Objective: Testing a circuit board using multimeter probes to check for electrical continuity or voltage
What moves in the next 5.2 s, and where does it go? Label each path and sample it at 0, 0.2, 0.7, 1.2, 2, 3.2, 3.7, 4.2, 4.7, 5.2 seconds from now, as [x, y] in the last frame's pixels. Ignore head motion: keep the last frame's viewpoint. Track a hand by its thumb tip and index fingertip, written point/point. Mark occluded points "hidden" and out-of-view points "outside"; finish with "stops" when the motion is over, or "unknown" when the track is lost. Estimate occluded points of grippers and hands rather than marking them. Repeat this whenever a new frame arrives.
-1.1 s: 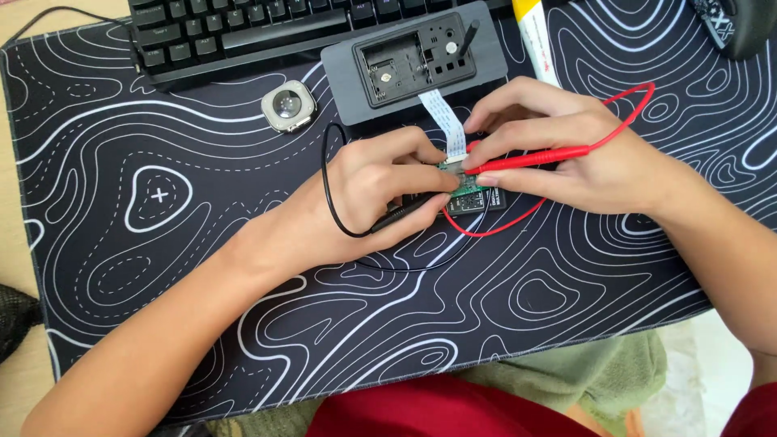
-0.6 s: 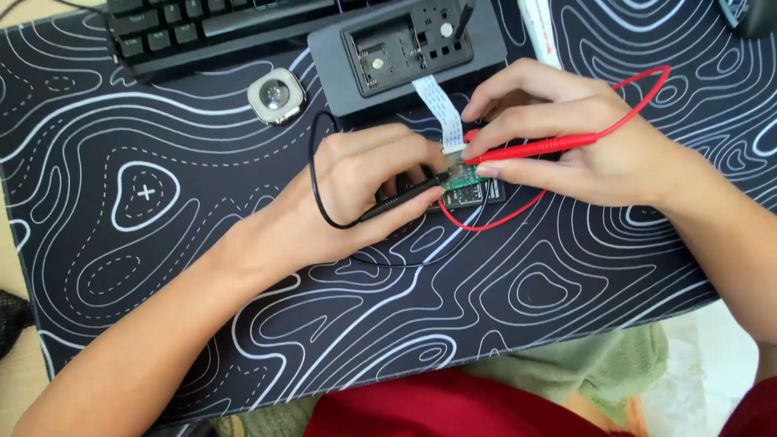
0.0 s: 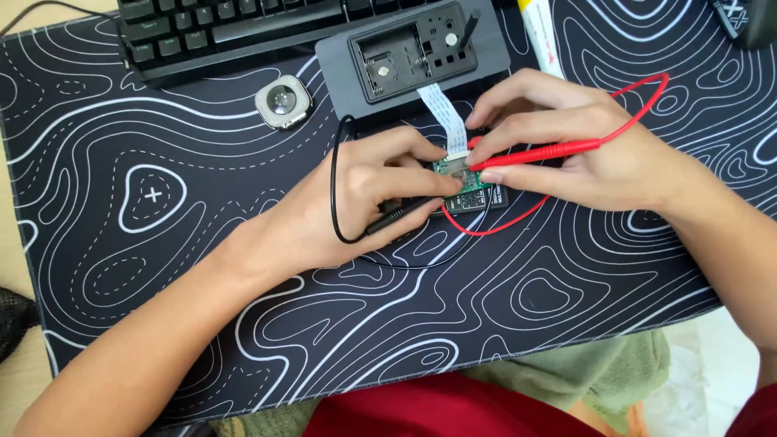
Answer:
left hand: [438, 204]/[461, 186] [430, 205]/[462, 193] [445, 201]/[460, 175] [442, 205]/[458, 184] [444, 205]/[461, 185] [443, 204]/[454, 196] [443, 203]/[448, 199] [445, 203]/[450, 197] stops

